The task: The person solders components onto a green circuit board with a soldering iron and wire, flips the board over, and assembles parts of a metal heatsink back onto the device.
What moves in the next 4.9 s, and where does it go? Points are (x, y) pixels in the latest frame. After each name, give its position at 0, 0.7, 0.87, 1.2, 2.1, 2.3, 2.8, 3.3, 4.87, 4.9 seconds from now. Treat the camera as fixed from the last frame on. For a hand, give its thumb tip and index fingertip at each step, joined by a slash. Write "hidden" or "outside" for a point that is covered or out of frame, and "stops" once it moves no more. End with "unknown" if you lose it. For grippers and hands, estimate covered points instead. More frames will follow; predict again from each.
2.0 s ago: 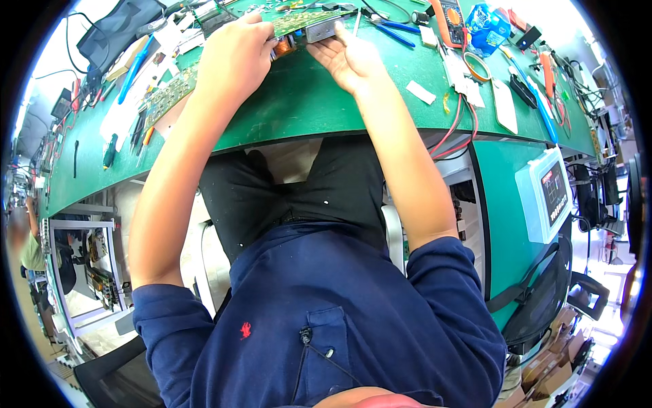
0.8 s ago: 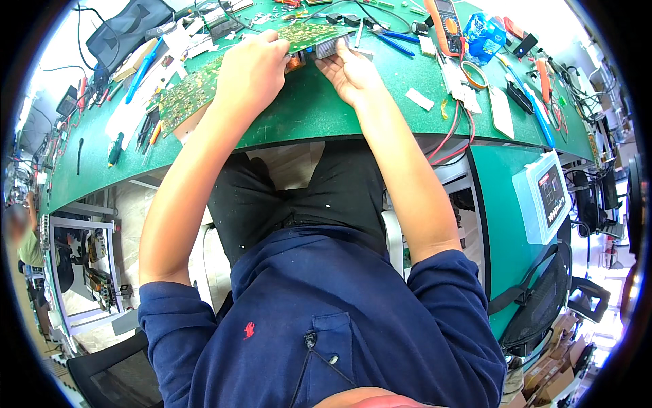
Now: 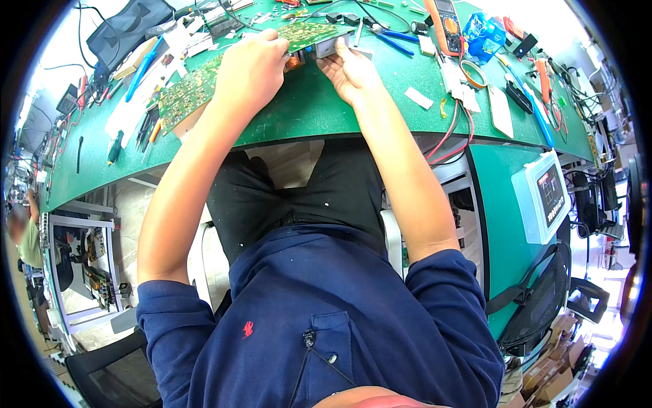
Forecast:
large green circuit board: (248, 63) (250, 53) (248, 43) (242, 36) (248, 18) (251, 21) (252, 25) (254, 25) (267, 25) (267, 25)
left hand: (285, 56)/(280, 52) (275, 44)/(268, 42) (261, 31)/(256, 26) (250, 24)/(246, 17) (233, 18)/(231, 15) (227, 26)/(228, 18) (224, 31)/(224, 21) (223, 36)/(226, 25) (291, 44)/(277, 11) (292, 44)/(276, 11)
right hand: (338, 36)/(325, 38) (340, 32)/(327, 31) (340, 30)/(326, 27) (331, 31)/(320, 25) (319, 20)/outside (321, 26)/outside (331, 35)/outside (328, 37)/outside (330, 44)/(338, 1) (330, 45)/(339, 1)

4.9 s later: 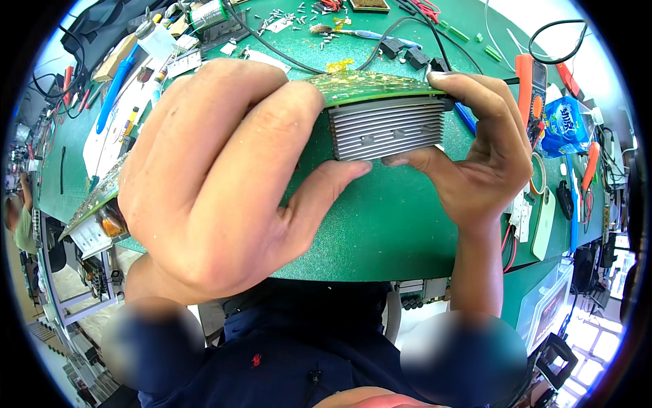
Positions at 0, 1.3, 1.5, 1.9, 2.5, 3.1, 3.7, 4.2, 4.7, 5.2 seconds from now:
large green circuit board: (275, 102) (265, 117) (257, 126) (246, 129) (220, 155) (258, 168) (268, 178) (269, 193) (269, 190) (269, 185)
left hand: (323, 162)/(297, 95) (321, 188)/(326, 152) (329, 197)/(337, 173) (331, 208)/(339, 199) (333, 212)/(346, 206) (336, 229)/(342, 223) (330, 259)/(348, 243) (373, 300)/(372, 288) (372, 280)/(377, 270) (375, 286)/(376, 265)
right hand: (391, 151)/(436, 72) (402, 172)/(444, 124) (397, 180)/(446, 130) (427, 160)/(435, 129) (434, 170)/(430, 141) (429, 179)/(423, 164) (418, 187)/(422, 170) (421, 190)/(429, 174) (418, 191)/(424, 175) (421, 188)/(424, 175)

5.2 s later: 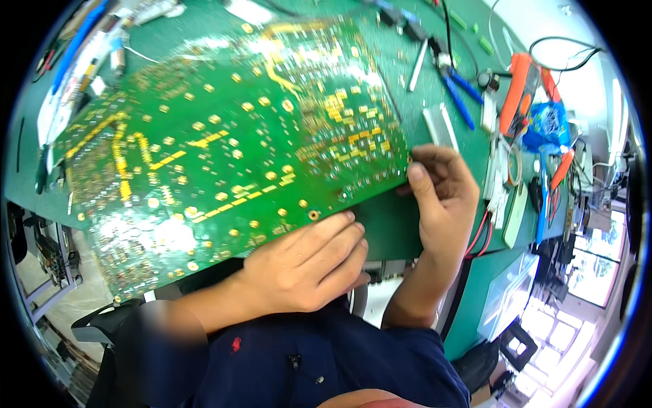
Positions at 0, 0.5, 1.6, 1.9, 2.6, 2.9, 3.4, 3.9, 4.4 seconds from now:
large green circuit board: (234, 148) (221, 139) (242, 153) stops
soldering iron with dark handle: hidden outside outside outside (532, 92) (492, 125) (465, 176) (464, 179) (453, 182)
thin silver solder wire: (148, 59) (148, 59) (220, 49) (208, 49) (267, 128) (309, 125) (323, 136) (317, 171) (315, 178)
left hand: (355, 266)/(358, 242) (355, 271)/(366, 254) (163, 92)/(177, 66) (153, 82)/(164, 70) (219, 107)/(229, 96) (263, 97)/(272, 89) (280, 113)/(291, 106) (256, 155)/(270, 147) (256, 161)/(268, 156)
right hand: (410, 162)/(412, 150) (419, 139)/(414, 137) outside outside (554, 103)/(531, 73) (523, 162)/(519, 129) (530, 186)/(507, 165) (541, 200)/(508, 168) (532, 192)/(498, 163)

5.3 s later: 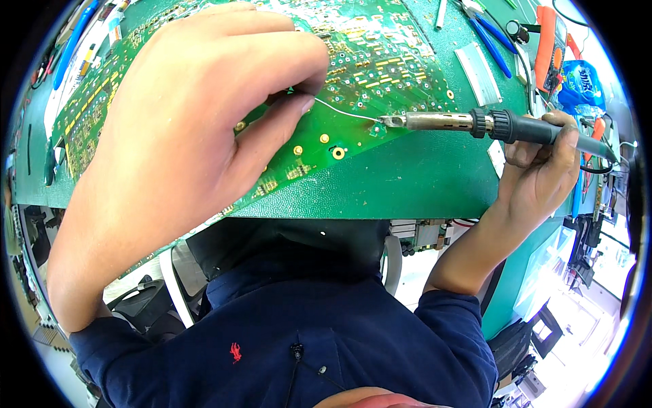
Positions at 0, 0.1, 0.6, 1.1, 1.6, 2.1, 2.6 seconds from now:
soldering iron with dark handle: (497, 124) (497, 124) (502, 125) (505, 123) (508, 126) (511, 121) (517, 117)
thin silver solder wire: (341, 111) (341, 112) (345, 111) (346, 113) (348, 116) (344, 116) (362, 108)
left hand: (268, 98)/(280, 87) (270, 98)/(284, 86) (273, 97)/(284, 82) (278, 108)/(286, 94) (285, 116)/(289, 102) (288, 117)/(285, 102) (311, 100)/(305, 81)
right hand: (577, 131)/(542, 106) (576, 131)/(541, 106) (581, 138)/(549, 110) (585, 139)/(554, 108) (588, 147)/(556, 111) (586, 139)/(554, 106) (587, 134)/(555, 112)

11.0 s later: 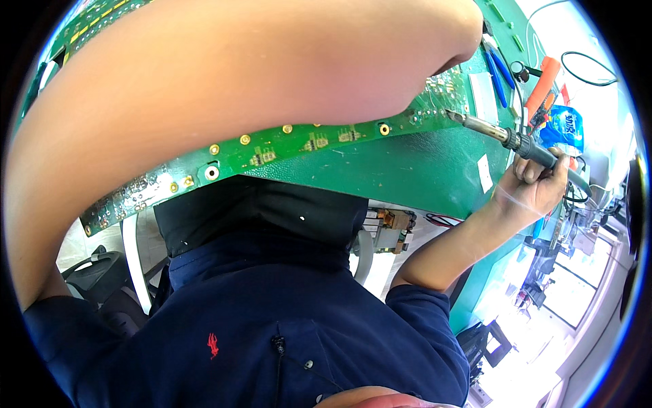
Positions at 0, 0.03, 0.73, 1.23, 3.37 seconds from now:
soldering iron with dark handle: (517, 143) (518, 143) (518, 136) (526, 126) outside
left hand: (411, 66)/(403, 56) (410, 66)/(404, 57) (418, 52)/(410, 51) (358, 40)/(370, 27) unknown
right hand: (569, 162)/(551, 145) (569, 162)/(550, 144) (562, 152)/(545, 140) (562, 153)/(549, 135) outside

